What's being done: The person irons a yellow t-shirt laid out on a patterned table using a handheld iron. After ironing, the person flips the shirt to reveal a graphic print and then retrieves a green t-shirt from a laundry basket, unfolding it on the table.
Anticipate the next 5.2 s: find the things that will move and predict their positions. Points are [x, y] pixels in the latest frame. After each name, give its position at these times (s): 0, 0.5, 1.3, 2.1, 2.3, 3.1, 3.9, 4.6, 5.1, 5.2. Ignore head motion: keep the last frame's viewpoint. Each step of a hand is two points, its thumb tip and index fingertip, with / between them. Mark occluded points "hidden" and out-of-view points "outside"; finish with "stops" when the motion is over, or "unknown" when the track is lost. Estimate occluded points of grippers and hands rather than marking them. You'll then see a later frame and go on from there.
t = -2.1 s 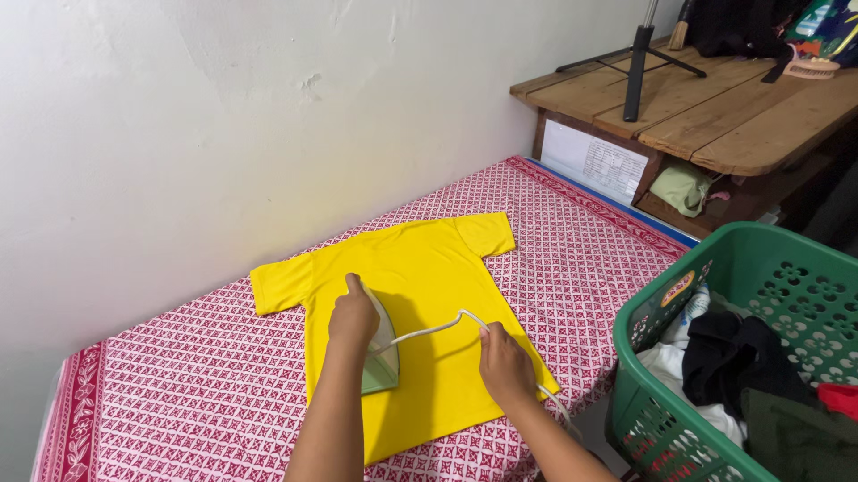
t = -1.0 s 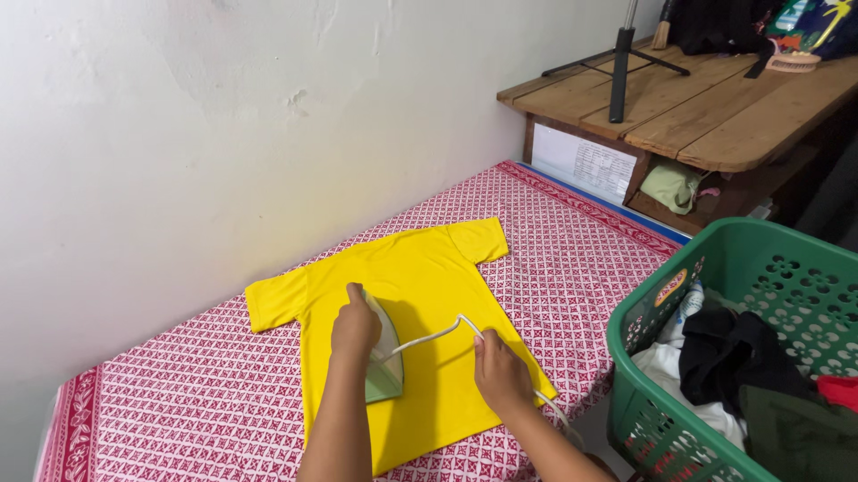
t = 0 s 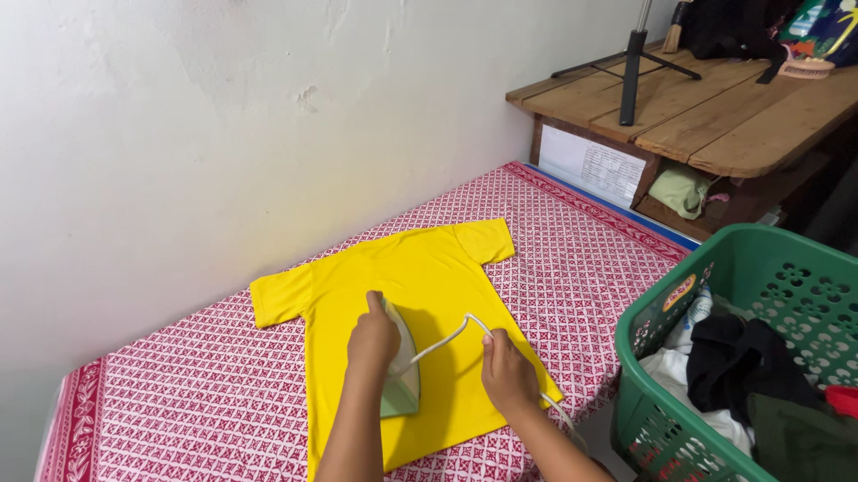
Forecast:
green and white iron: [397, 360] [400, 358] [405, 351] [419, 394] [413, 363] [429, 382] [450, 385] [465, 388] stops
white iron power cord: [472, 317] [473, 316] [478, 313] [466, 322] [476, 313] [472, 317] [504, 330] [508, 338] stops
left hand: [381, 323]/[376, 296] [386, 322]/[379, 295] [390, 313]/[383, 289] [402, 355]/[396, 321] [398, 328]/[392, 298] [422, 343]/[420, 310] [460, 364]/[475, 330] [492, 359]/[476, 348] [496, 369]/[479, 358] [497, 368]/[479, 359]
right hand: [487, 340]/[492, 342] [489, 339]/[495, 342] [489, 339]/[495, 339] [487, 340]/[492, 340] [489, 339]/[495, 339] [491, 339]/[496, 338] [525, 343]/[527, 338] [529, 347]/[530, 345] stops

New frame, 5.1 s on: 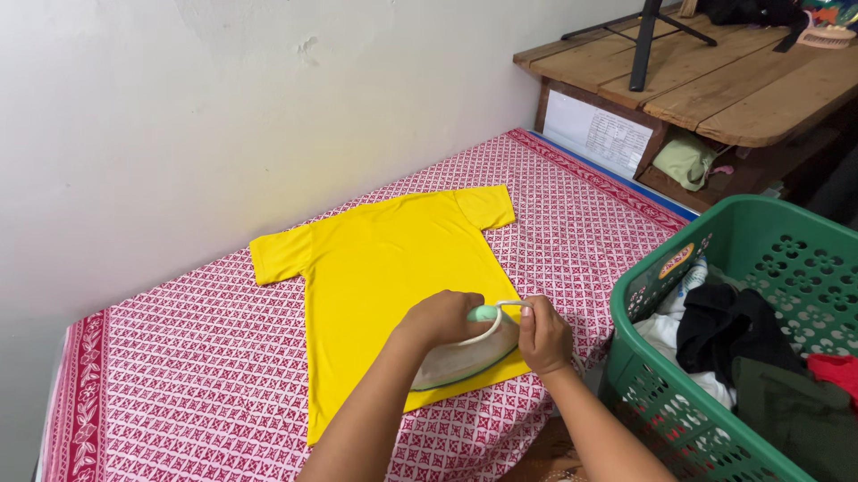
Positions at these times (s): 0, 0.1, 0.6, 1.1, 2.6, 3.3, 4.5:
green and white iron: [464, 348] [463, 349] [458, 344] [395, 349] [370, 338] [370, 347] [369, 349]
white iron power cord: [507, 303] [506, 303] [505, 299] [475, 316] [475, 298] [437, 246] [449, 251]
left hand: [492, 327]/[476, 317] [493, 326]/[476, 318] [491, 313]/[469, 302] [408, 297]/[380, 300] [360, 281]/[345, 297] [361, 289]/[349, 306] [360, 290]/[345, 308]
right hand: [527, 307]/[525, 306] [527, 308]/[525, 306] [527, 307]/[526, 306] [499, 322]/[507, 322] [502, 308]/[514, 308] [473, 258]/[477, 256] [511, 264]/[521, 266]

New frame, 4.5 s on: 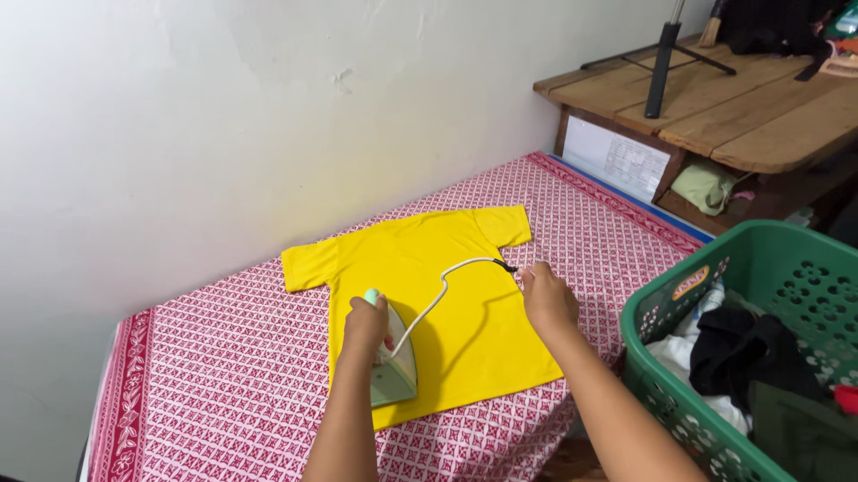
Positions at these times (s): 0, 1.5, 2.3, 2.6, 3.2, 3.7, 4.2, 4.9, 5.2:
green and white iron: [389, 352] [400, 338] [394, 268] [397, 289] [388, 316] [382, 295] [375, 331] [397, 288] [407, 319]
white iron power cord: [466, 262] [449, 268] [470, 239] [461, 243] [447, 262] [452, 253] [441, 278] [460, 244] [452, 256]
left hand: [382, 296]/[367, 312] [396, 286]/[385, 305] [386, 225]/[380, 239] [392, 241]/[382, 255] [388, 268]/[376, 287] [380, 246]/[369, 262] [378, 280]/[367, 298] [394, 240]/[382, 253] [407, 269]/[395, 287]
right hand: [526, 276]/[536, 279] [494, 290]/[503, 290] stops

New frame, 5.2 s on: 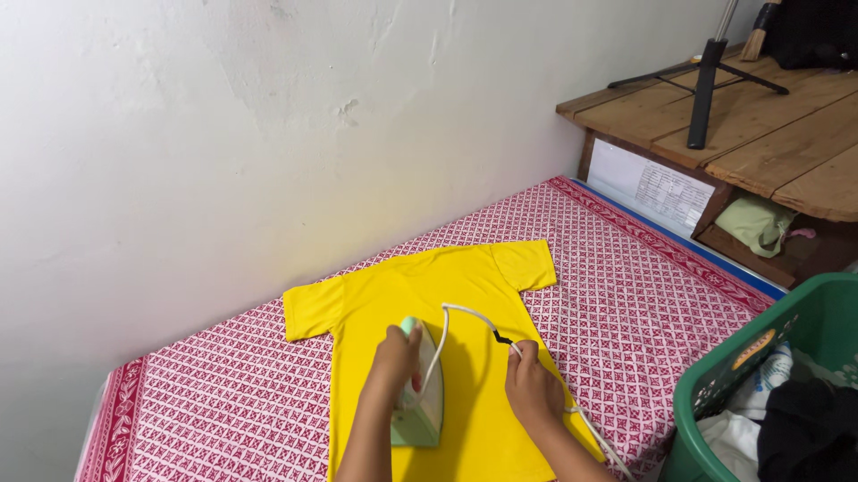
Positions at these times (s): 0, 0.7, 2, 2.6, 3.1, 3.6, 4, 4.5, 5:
green and white iron: [418, 386] [426, 334] [443, 353] [464, 364] [470, 336] [483, 370] [485, 322] [496, 377] [497, 321]
white iron power cord: [469, 311] [493, 286] [491, 288] [530, 297] [543, 282] [536, 298] [555, 272] [538, 299] [563, 270]
left hand: [419, 327]/[405, 346] [423, 281]/[411, 294] [441, 299]/[427, 311] [465, 306]/[453, 323] [472, 283]/[459, 296] [487, 310]/[472, 326] [485, 268]/[472, 282] [501, 316]/[486, 332] [498, 268]/[487, 283]
right hand: [512, 353]/[522, 350] [515, 352]/[524, 351] [520, 348]/[529, 346] [577, 337]/[581, 337] stops

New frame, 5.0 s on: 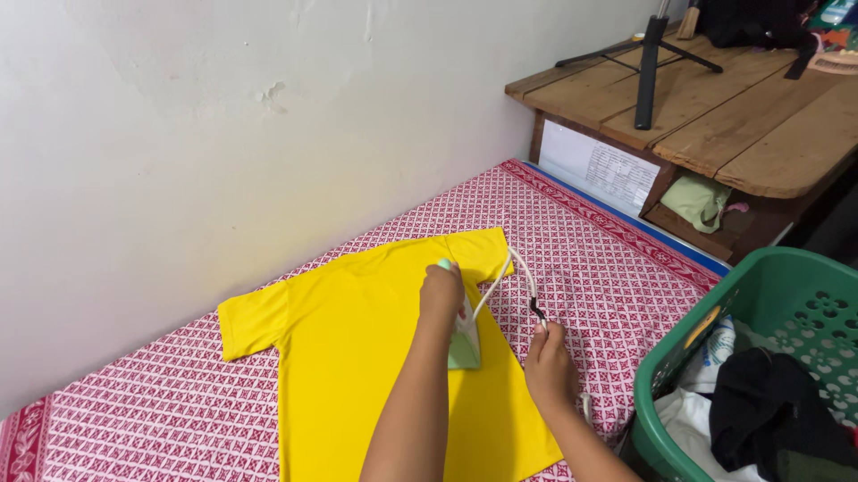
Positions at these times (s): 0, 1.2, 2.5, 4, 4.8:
green and white iron: [457, 319] [487, 357] [456, 315] [464, 354] [454, 308]
white iron power cord: [520, 261] [515, 271] [525, 259] [505, 277] [526, 264]
left hand: [455, 263]/[444, 280] [486, 292]/[468, 308] [451, 259]/[441, 274] [461, 293]/[446, 310] [450, 255]/[438, 268]

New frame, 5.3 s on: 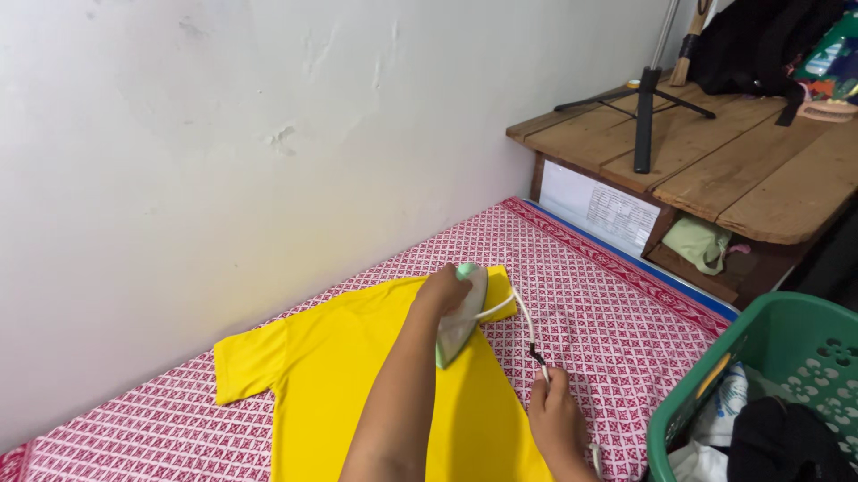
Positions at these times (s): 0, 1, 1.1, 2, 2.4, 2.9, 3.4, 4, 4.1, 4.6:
green and white iron: [459, 313] [461, 300] [462, 301] [465, 298] [470, 300] [470, 300] [469, 299] [475, 298] [473, 298] [470, 295]
left hand: [468, 284]/[455, 278] [493, 285]/[475, 269] [494, 282]/[475, 268] [498, 278]/[478, 265] [503, 286]/[488, 266] [503, 283]/[483, 266] [504, 280]/[482, 267] [509, 287]/[492, 267] [507, 281]/[486, 265] [504, 270]/[479, 263]

